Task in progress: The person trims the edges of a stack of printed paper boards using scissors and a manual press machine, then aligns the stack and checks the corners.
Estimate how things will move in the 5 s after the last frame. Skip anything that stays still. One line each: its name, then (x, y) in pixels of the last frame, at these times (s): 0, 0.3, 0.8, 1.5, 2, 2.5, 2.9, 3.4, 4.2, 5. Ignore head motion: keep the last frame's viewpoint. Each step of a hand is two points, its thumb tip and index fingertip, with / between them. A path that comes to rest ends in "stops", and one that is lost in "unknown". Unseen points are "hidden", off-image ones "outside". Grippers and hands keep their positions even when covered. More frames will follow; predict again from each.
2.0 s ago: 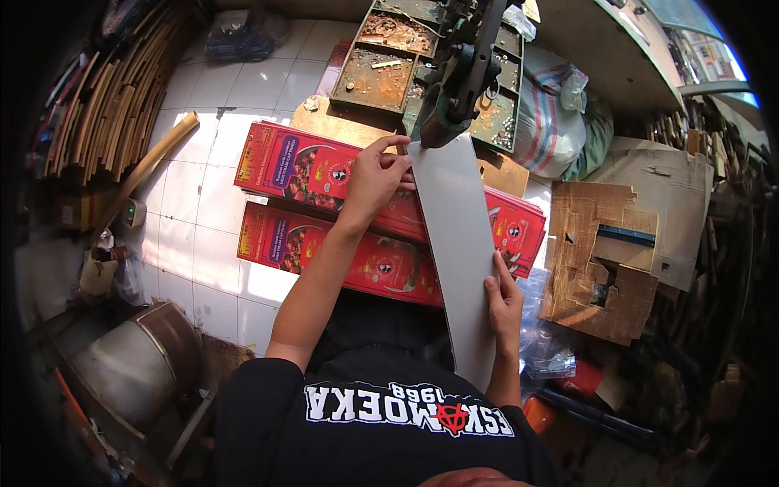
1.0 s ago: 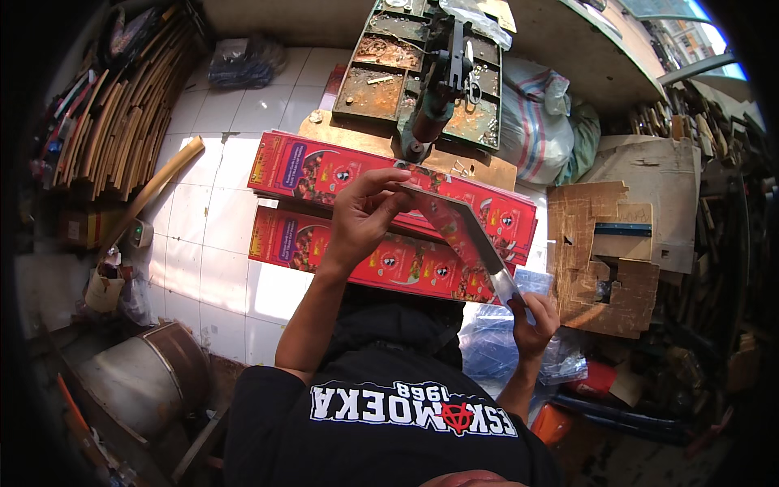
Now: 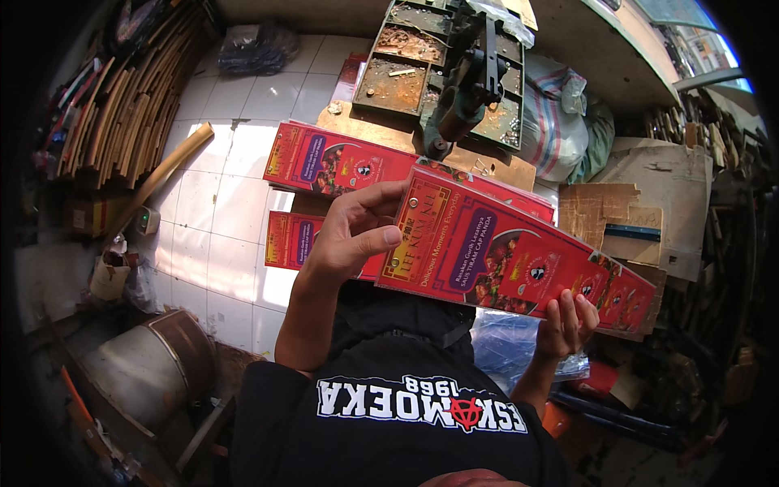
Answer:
red printed paper board: (511, 258) (511, 248) (503, 239) (477, 217) (439, 230) (419, 194) (417, 191) (420, 183) (415, 179) (416, 175)
left hand: (393, 227)/(416, 178) (397, 228)/(416, 179) (390, 217)/(408, 171) (354, 161)/(370, 145) (291, 190)/(300, 176) (302, 170)/(272, 143) (308, 199)/(271, 141) (306, 187)/(271, 140) (371, 185)/(365, 162) (370, 185)/(365, 160)
right hand: (551, 304)/(549, 302) (551, 295)/(549, 290) (572, 281)/(580, 269) (572, 274)/(601, 272) (548, 271)/(579, 262) (514, 256)/(545, 223) (510, 257)/(539, 229) (516, 248)/(535, 225) (491, 251)/(528, 242) (494, 249)/(523, 231)

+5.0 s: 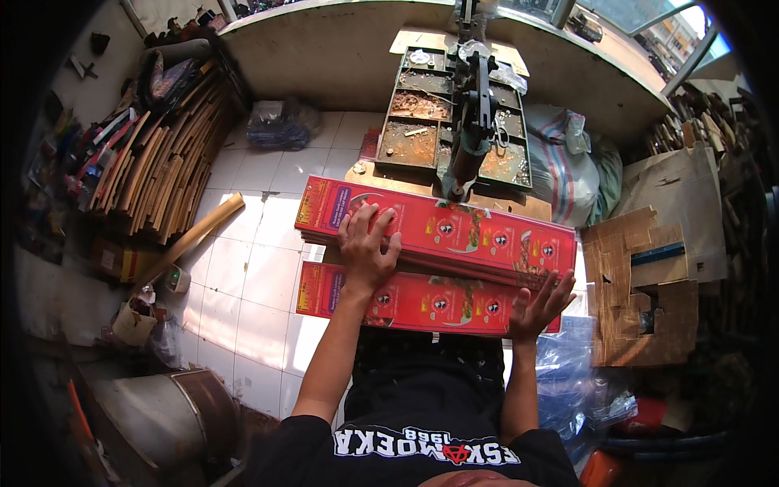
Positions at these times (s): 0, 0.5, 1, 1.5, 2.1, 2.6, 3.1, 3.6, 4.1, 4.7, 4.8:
black-handled scissors: (500, 134) (500, 134) (500, 134) (500, 134) (500, 134) (494, 124) (499, 116) (495, 110) (503, 128) stops
right hand: (520, 287)/(546, 265) (511, 288)/(534, 266) (516, 287)/(545, 266) (498, 291)/(533, 266) (507, 203)/(507, 189) (499, 151)/(506, 147) (500, 146)/(499, 138) (485, 144)/(485, 143) (502, 145)/(498, 149) (462, 186)/(465, 183) (463, 188)/(465, 184)

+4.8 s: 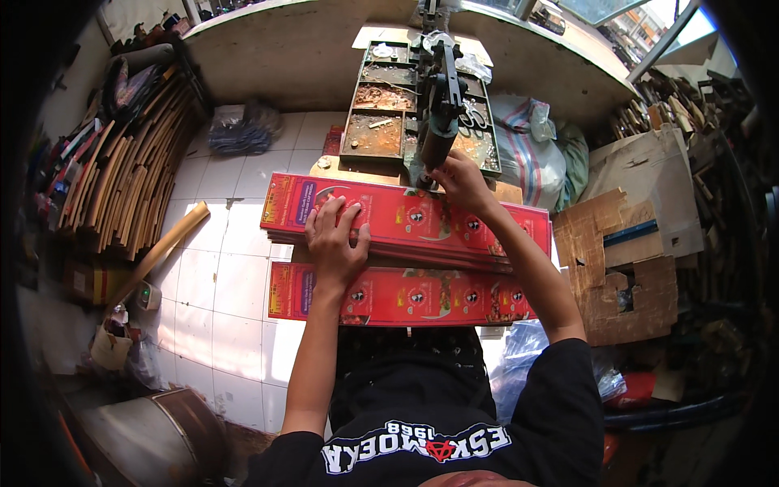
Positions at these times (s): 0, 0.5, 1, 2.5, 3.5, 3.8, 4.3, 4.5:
red printed paper board: (408, 297) (408, 297) (408, 297) (407, 303) (421, 294) (433, 281) (434, 282) (427, 284)
left hand: (363, 227)/(356, 208) (366, 226)/(357, 207) (364, 227)/(357, 208) (262, 293)/(265, 289) (275, 273)/(292, 256) (302, 256)/(304, 238) (303, 240)/(316, 247) (302, 236)/(316, 245)
right hand: (432, 174)/(434, 171) (469, 156)/(470, 153) (489, 149)/(490, 148) (559, 294)/(554, 295) (590, 314)/(583, 322) (595, 312)/(589, 316) (585, 316)/(583, 325) (571, 321)/(574, 332)

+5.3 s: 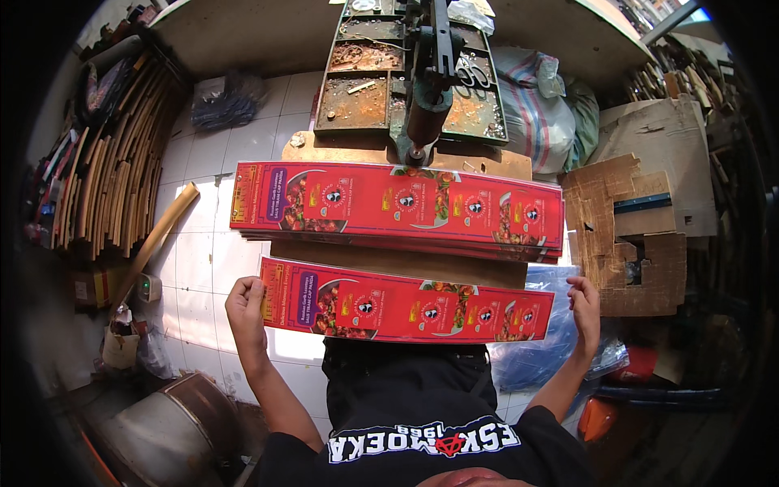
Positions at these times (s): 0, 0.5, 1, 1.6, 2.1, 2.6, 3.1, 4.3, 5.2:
red printed paper board: (410, 308) (411, 309) (407, 312) (405, 306) (307, 283) (250, 224) (381, 271) (398, 226) (411, 225)
black-handled scissors: (469, 71) (469, 71) (460, 57) (497, 60) (630, 78) (648, 152) (589, 257) (581, 270) (575, 282)
left hand: (256, 278)/(263, 282) (258, 280)/(264, 282) (261, 288)/(264, 287) (264, 305)/(270, 292) (61, 253)/(104, 157) outside (511, 242)/(482, 225) (494, 335)/(481, 322) (500, 275)/(507, 273)
right hand: (572, 285)/(566, 283) (467, 114)/(462, 103) (465, 77)/(476, 71) (504, 68)/(502, 76) (635, 99)/(617, 94) (624, 178)/(603, 173) (510, 285)/(524, 269) (526, 280)/(534, 278) (548, 316)/(529, 307)

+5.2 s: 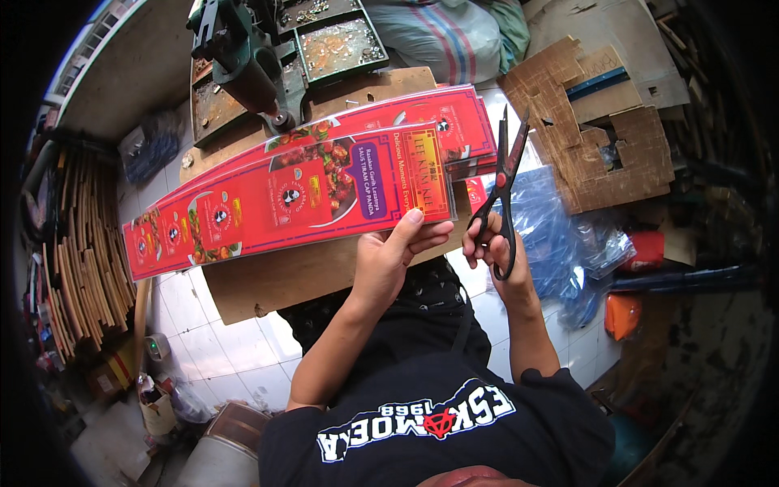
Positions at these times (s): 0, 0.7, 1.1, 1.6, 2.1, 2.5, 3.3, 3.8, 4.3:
black-handled scissors: (503, 189) (456, 244) (456, 244) (457, 244) (457, 242) stops
right hand: (491, 239)/(472, 232) (444, 302)/(450, 293) (443, 299)/(448, 290) (443, 298)/(448, 290) (450, 297)/(448, 295) (440, 296)/(452, 295) stops

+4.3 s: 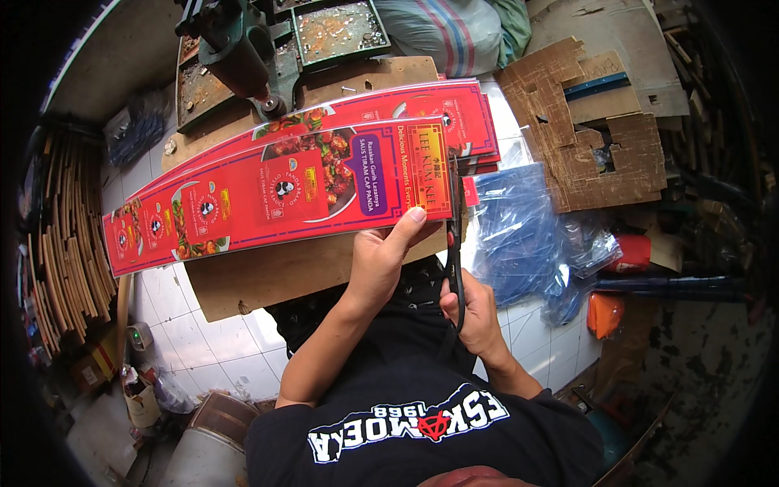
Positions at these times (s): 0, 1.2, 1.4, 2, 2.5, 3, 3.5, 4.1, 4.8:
red printed paper board: hidden (282, 192) (282, 192) (282, 192) (283, 194) (282, 193) (283, 195) (288, 198) (267, 204)
black-handled scissors: (455, 237) (456, 234) (455, 234) (453, 234) (453, 235) (454, 234) (453, 239) (459, 247) (476, 55)
right hand: (438, 295)/(449, 300) (440, 287)/(449, 293) (440, 286)/(449, 294) (437, 285)/(448, 295) (437, 286)/(448, 295) (439, 287)/(449, 294) (437, 289)/(449, 297) (447, 295)/(443, 296) (470, 104)/(464, 94)

